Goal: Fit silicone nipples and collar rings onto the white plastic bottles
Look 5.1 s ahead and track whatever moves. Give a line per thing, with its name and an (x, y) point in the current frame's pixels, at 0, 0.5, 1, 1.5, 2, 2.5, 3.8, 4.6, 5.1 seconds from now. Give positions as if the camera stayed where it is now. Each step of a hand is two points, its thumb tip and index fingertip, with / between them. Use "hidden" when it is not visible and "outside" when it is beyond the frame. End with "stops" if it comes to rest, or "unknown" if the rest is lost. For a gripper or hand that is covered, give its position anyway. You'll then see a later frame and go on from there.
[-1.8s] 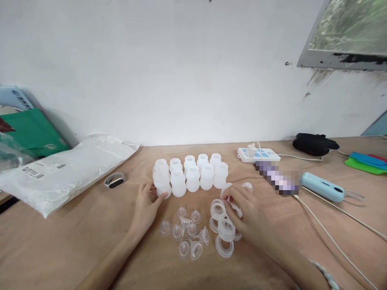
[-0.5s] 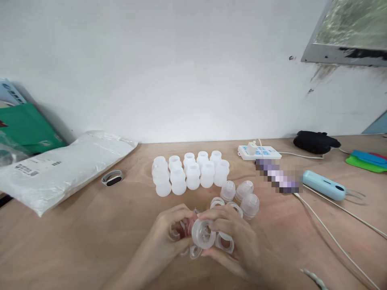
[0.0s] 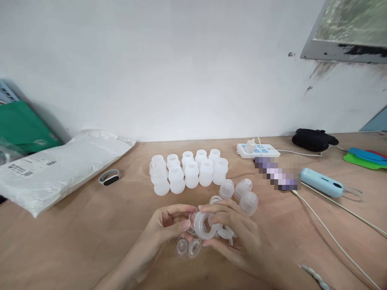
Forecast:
white plastic bottle: (157, 160) (157, 160) (157, 160) (157, 160) (157, 160) (157, 160) hidden (192, 229) (192, 231)
clear silicone nipple: (193, 223) (202, 229) (201, 230) (202, 229) (206, 235) (209, 236) (225, 213) (219, 220) (221, 221)
translucent collar ring: (206, 225) (204, 229) (201, 229) (201, 229) (200, 237) (200, 237) (216, 212) (209, 222) (210, 225)
left hand: (194, 223)/(199, 213) (198, 230)/(197, 221) (194, 219)/(196, 215) (202, 240)/(196, 215) (206, 254)/(198, 231) (207, 254)/(202, 234) unknown
right hand: (207, 239)/(208, 229) (201, 246)/(206, 229) (200, 244)/(205, 224) (212, 227)/(205, 230) (212, 227)/(214, 235) (203, 257)/(200, 227) (212, 224)/(212, 200) (210, 221)/(211, 217) (215, 223)/(210, 196)

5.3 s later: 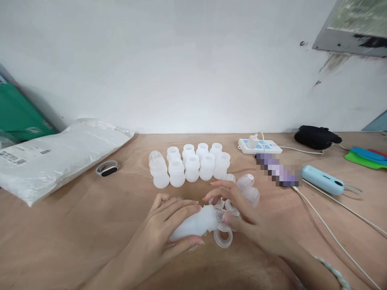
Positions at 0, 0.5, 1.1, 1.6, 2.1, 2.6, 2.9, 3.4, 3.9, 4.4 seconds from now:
white plastic bottle: (192, 224) (190, 225) (194, 223) (191, 219) (181, 210) (189, 220) (152, 186) (156, 179) (161, 175) (161, 175)
capped white baby bottle: (159, 170) (159, 170) (159, 170) (159, 170) (159, 170) (159, 170) (159, 170) (157, 154) (158, 149) (158, 149)
clear silicone nipple: (221, 215) (221, 218) (223, 219) (220, 212) (211, 196) (220, 208) (141, 170) (154, 163) (156, 158) (156, 158)
translucent collar ring: (211, 217) (210, 220) (215, 220) (209, 214) (199, 200) (208, 212) (142, 175) (155, 169) (158, 164) (158, 164)
clear dome bottle cap: hidden hidden (246, 183) (240, 185) (233, 187) (219, 208) (139, 169) (154, 161) (156, 158) (156, 158)
left hand: (203, 239)/(204, 212) (205, 244)/(203, 207) (198, 228)/(198, 208) (194, 221)/(192, 203) (193, 217)/(186, 196) (200, 226)/(193, 204) (163, 189)/(162, 177) (162, 182)/(153, 178) (167, 179)/(155, 174) (177, 199)/(181, 196)
right hand: (217, 216)/(211, 191) (213, 234)/(209, 210) (213, 214)/(218, 226) (233, 186)/(224, 180) (240, 192)/(237, 177) (222, 214)/(216, 197) (235, 197)/(227, 181) (236, 196)/(229, 185) (227, 197)/(222, 192) (217, 201)/(216, 206)

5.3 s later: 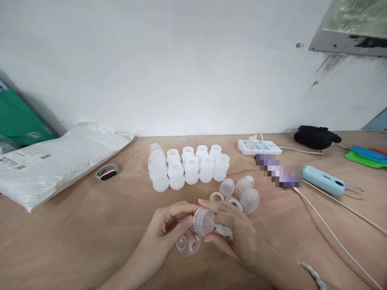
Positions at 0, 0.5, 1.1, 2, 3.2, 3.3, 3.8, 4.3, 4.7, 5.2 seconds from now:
white plastic bottle: (176, 176) (176, 176) (176, 176) (176, 176) (179, 205) (179, 205) (179, 250) (178, 243) (188, 229) (179, 241)
clear silicone nipple: (201, 221) (205, 224) (207, 226) (211, 234) (227, 215) (226, 215) (214, 226) (214, 226) (218, 219) (217, 223)
translucent collar ring: (204, 221) (205, 224) (203, 226) (203, 233) (215, 215) (215, 215) (206, 226) (205, 227) (208, 221) (207, 226)
left hand: (200, 221)/(206, 219) (207, 232)/(204, 216) (212, 245)/(204, 220) (210, 246)/(200, 231) (177, 208)/(185, 204) (176, 210)/(185, 202) (188, 250)/(198, 217) (192, 247)/(190, 221) (204, 248)/(199, 220) (201, 241)/(193, 222)
right hand: (208, 238)/(206, 221) (214, 218)/(209, 225) (217, 220)/(215, 227) (202, 253)/(199, 221) (210, 228)/(210, 204) (210, 227)/(210, 203) (212, 230)/(199, 216) (211, 236)/(198, 216) (207, 236)/(203, 206) (209, 236)/(199, 214)

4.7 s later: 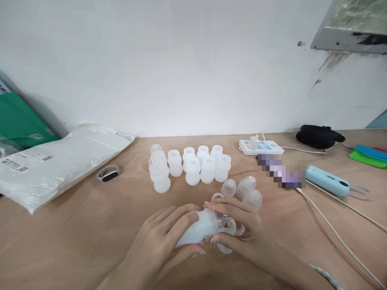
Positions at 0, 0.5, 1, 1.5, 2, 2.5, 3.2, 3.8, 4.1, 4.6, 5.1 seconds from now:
white plastic bottle: (190, 231) (180, 244) (190, 234) (195, 240) (191, 237) (192, 241) (199, 235) (193, 227) stops
clear silicone nipple: (221, 221) (220, 225) (220, 221) (224, 229) (224, 227) (223, 228) (226, 230) (220, 219) (218, 217) (217, 208) (221, 211)
translucent collar ring: (210, 223) (209, 228) (211, 225) (214, 231) (213, 229) (212, 231) (214, 231) (208, 221) (207, 220) (205, 213) (209, 216)
clear dome bottle cap: hidden hidden hidden hidden hidden hidden (247, 187) (236, 195) (229, 199) (218, 207) (220, 212)
left hand: (207, 251)/(201, 222) (203, 244)/(195, 224) (205, 246)/(198, 219) (210, 254)/(205, 224) (209, 254)/(200, 222) (210, 257)/(203, 224) (193, 236)/(202, 217) (192, 228)/(197, 211) (195, 229)/(196, 208) (193, 224)/(192, 205) (199, 228)/(196, 210)
right hand: (209, 238)/(205, 208) (211, 238)/(201, 216) (213, 234)/(208, 202) (219, 217)/(209, 202) (210, 243)/(206, 221) (211, 243)/(215, 228) (210, 231)/(222, 233) (227, 199)/(224, 181) (239, 186)/(228, 184) (225, 210)/(218, 199) (221, 218)/(215, 205)

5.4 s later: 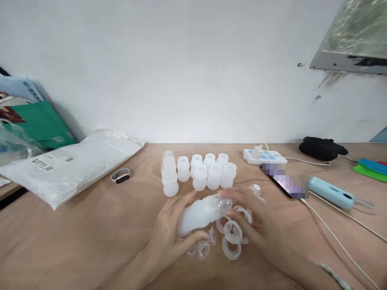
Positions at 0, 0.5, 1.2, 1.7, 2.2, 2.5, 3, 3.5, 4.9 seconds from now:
white plastic bottle: (195, 217) (185, 183) stops
translucent collar ring: (212, 208) (199, 190) (186, 172) stops
clear dome bottle cap: (223, 204) (205, 185) (186, 167) stops
clear silicone nipple: hidden (184, 230) (186, 228) (195, 209) (208, 223) (211, 223) (214, 225) (214, 228) (230, 217)
translucent collar ring: hidden hidden hidden (220, 193) (212, 223) (211, 223) (211, 222) (208, 229) (219, 215)
left hand: (205, 229)/(197, 197) (163, 196)/(166, 187) (187, 235)/(193, 228) (195, 218)/(197, 204) (212, 238)/(210, 209) (211, 235)/(214, 211) (210, 231)/(214, 209) (217, 240)/(212, 221) (198, 210)/(202, 205)
right hand: (229, 208)/(221, 196) (187, 169)/(181, 164) (229, 202)/(220, 205) (225, 200)/(217, 187) (215, 233)/(215, 224) (219, 231)/(214, 226) (218, 227)/(216, 226) (217, 222)/(216, 230) (218, 226)/(215, 206)

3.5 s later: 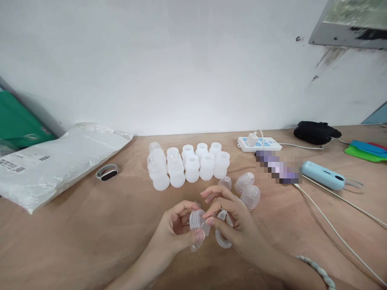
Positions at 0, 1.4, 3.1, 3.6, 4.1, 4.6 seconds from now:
white plastic bottle: (173, 152) (173, 152) hidden (181, 201) (183, 219) (185, 218)
clear silicone nipple: (203, 223) (219, 211) (226, 202) (225, 200) (217, 208) (221, 209)
translucent collar ring: (198, 223) (209, 208) (214, 200) (214, 199) (207, 210) (210, 211)
left hand: (206, 235)/(203, 214) (188, 204)/(192, 198) unknown
right hand: (207, 215)/(206, 224) (209, 219)/(204, 200) (212, 211)/(210, 191) (213, 208)/(208, 188) (212, 215)/(201, 202) (213, 213)/(207, 200)

